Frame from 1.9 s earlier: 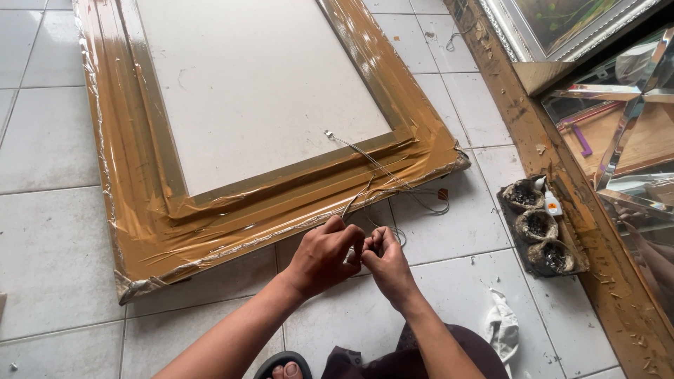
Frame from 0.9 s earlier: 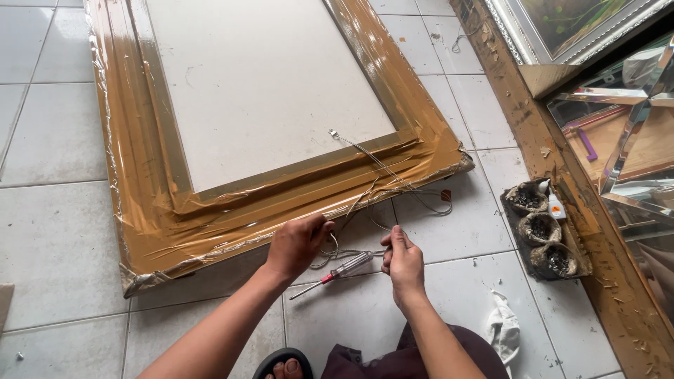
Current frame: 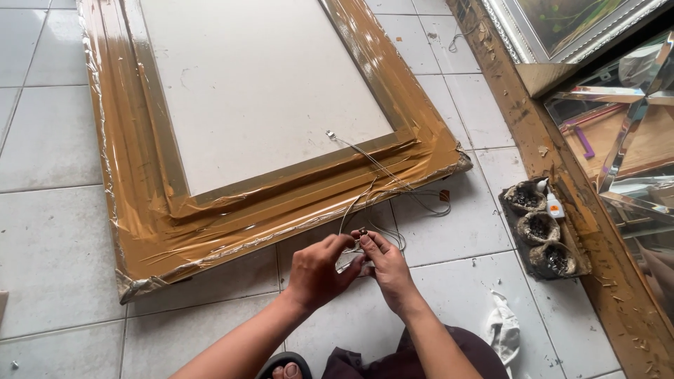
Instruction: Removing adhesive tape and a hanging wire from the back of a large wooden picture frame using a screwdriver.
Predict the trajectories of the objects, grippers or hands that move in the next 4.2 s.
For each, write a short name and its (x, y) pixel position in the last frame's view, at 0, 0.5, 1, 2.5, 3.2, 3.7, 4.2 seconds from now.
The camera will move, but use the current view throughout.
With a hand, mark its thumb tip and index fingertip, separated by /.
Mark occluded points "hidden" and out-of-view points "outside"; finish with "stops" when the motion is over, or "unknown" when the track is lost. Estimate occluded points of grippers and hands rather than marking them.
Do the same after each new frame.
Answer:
left hand: (360, 257)/(353, 246) (353, 238)/(358, 234) (356, 232)/(360, 228) (361, 249)/(352, 223) (360, 244)/(340, 220) stops
right hand: (359, 237)/(351, 235) (357, 243)/(353, 229) (357, 241)/(368, 225) (365, 243)/(374, 245) (357, 248)/(373, 254) (359, 242)/(373, 256) (358, 250)/(371, 250)

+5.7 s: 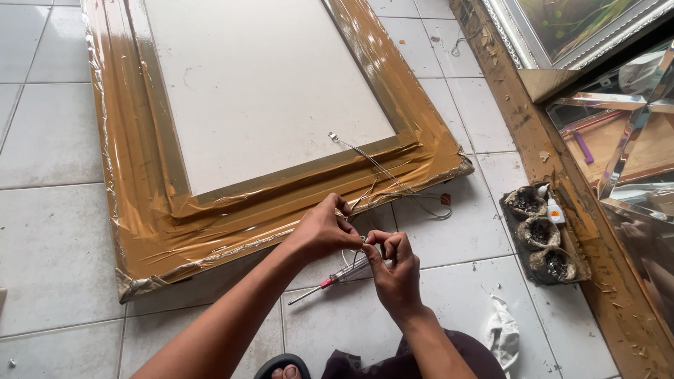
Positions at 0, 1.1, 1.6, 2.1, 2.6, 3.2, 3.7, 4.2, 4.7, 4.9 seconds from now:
gray hanging cord with metal clips: (363, 240) (363, 240) (359, 244) (363, 243) (358, 242) (354, 240) (360, 233) (362, 225) (368, 238) (380, 232)
left hand: (364, 245)/(348, 215) (364, 246)/(351, 225) (361, 247)/(348, 227) (363, 246)/(352, 229) (359, 242)/(350, 223) (349, 242)/(339, 222) (337, 232)/(331, 222) (308, 206)/(299, 201) (280, 228)/(287, 202) (262, 196)/(262, 184)
right hand: (365, 248)/(387, 255) (362, 245)/(380, 252) (356, 243)/(376, 245) (365, 236)/(375, 237) (360, 243)/(367, 237) (356, 245)/(357, 245) (453, 220)/(442, 245) (461, 236)/(454, 250) (490, 245)/(496, 245) (511, 259)/(518, 263)

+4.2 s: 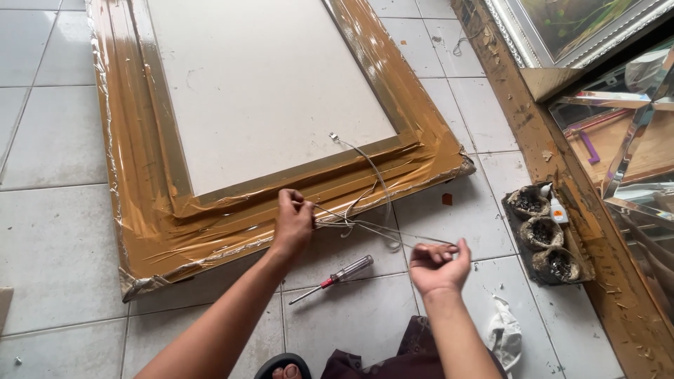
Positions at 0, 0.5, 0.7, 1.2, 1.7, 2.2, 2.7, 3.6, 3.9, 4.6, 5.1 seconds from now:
gray hanging cord with metal clips: (363, 224) (370, 237) (381, 231) (384, 260) (373, 235) (365, 237) (360, 239) (365, 238) stops
left hand: (310, 206)/(301, 201) (282, 228)/(289, 202) (264, 196)/(264, 184) (345, 219)/(350, 223) (326, 217)/(320, 199) (363, 242)/(357, 232) (351, 240)/(355, 232) (359, 238)/(353, 225) (354, 236)/(351, 220) (355, 237)/(361, 220) (360, 241)/(363, 216)
right hand: (463, 236)/(455, 249) (492, 244)/(497, 244) (513, 259)/(520, 262) (401, 240)/(439, 224) (364, 244)/(366, 230) (351, 247)/(353, 227) (367, 239)/(357, 240) (371, 232)/(362, 241) (370, 231)/(362, 238) (377, 242)/(364, 243) (371, 245)/(376, 227)

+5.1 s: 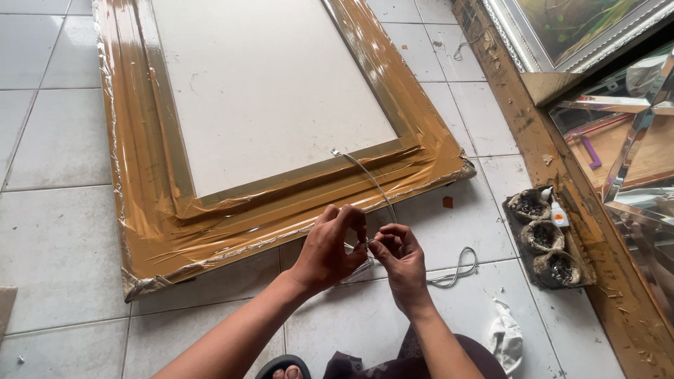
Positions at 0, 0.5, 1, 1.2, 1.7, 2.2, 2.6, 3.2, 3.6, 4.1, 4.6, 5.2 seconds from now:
gray hanging cord with metal clips: (369, 244) (371, 240) (372, 243) (375, 244) (373, 245) (371, 251) (372, 252) (371, 253) (370, 251) (368, 254) (362, 258) (360, 242)
left hand: (363, 244)/(366, 220) (374, 240)/(373, 218) (372, 248)/(365, 213) (373, 247)/(363, 215) (364, 241)/(361, 218) (371, 252)/(374, 221) (370, 254)/(372, 221) (371, 254)/(376, 218) (366, 250)/(369, 220) (363, 251)/(367, 224) (342, 259)/(333, 256) (353, 247)/(349, 242)
right hand: (374, 248)/(378, 231) (379, 246)/(383, 227) (383, 244)/(381, 229) (386, 242)/(383, 229) (382, 244)/(381, 233) (379, 247)/(380, 233) (379, 248)/(381, 233) (378, 249)/(381, 231) (375, 247)/(382, 231) (369, 255)/(384, 250) (371, 238)/(361, 246) (358, 240)/(356, 231)

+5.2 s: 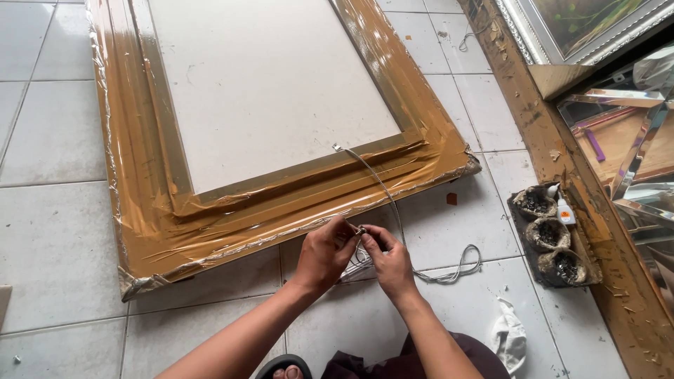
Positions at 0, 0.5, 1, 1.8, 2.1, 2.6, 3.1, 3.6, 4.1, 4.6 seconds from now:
gray hanging cord with metal clips: (362, 237) (371, 240) (372, 238) (375, 237) (376, 236) (376, 235) (379, 235) stops
left hand: (356, 243)/(351, 238) (360, 236)/(374, 224) (370, 237)/(369, 227) (369, 233)/(369, 226) (371, 232)/(372, 231) (375, 245)/(373, 233) (374, 232)/(372, 238) (374, 242)/(369, 225) (372, 242)/(375, 212) (376, 240)/(375, 215)
right hand: (360, 235)/(359, 227) (370, 234)/(367, 228) (371, 237)/(370, 228) (378, 234)/(385, 231) (379, 232)/(389, 238) (383, 234)/(388, 235) (385, 231)/(397, 233) (385, 234)/(392, 241) (381, 235)/(390, 245) (386, 235)/(395, 240)

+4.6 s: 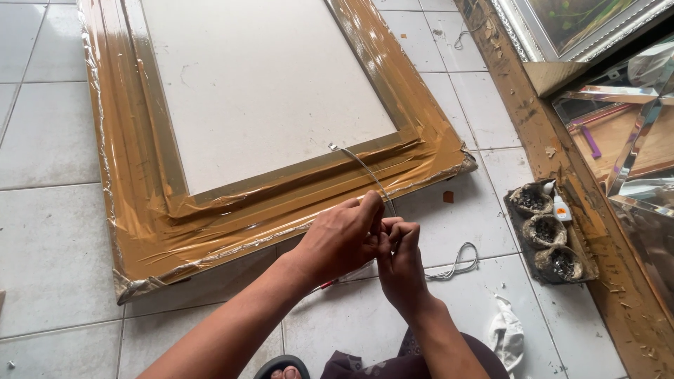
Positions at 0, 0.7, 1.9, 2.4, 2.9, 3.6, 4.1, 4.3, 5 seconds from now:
left hand: (373, 239)/(372, 214) (372, 237)/(368, 210) (365, 236)/(363, 203) (372, 239)/(374, 211) (370, 238)/(374, 209) (373, 239)/(377, 216) (380, 238)/(383, 224) (379, 232)/(384, 219) (371, 234)/(379, 209)
right hand: (383, 234)/(392, 239) (380, 243)/(389, 230) (376, 244)/(403, 241) (375, 247)/(397, 244) (382, 242)/(400, 248) (381, 242)/(397, 242) (381, 241)/(387, 239) (382, 237)/(391, 236) (381, 234)/(392, 236)

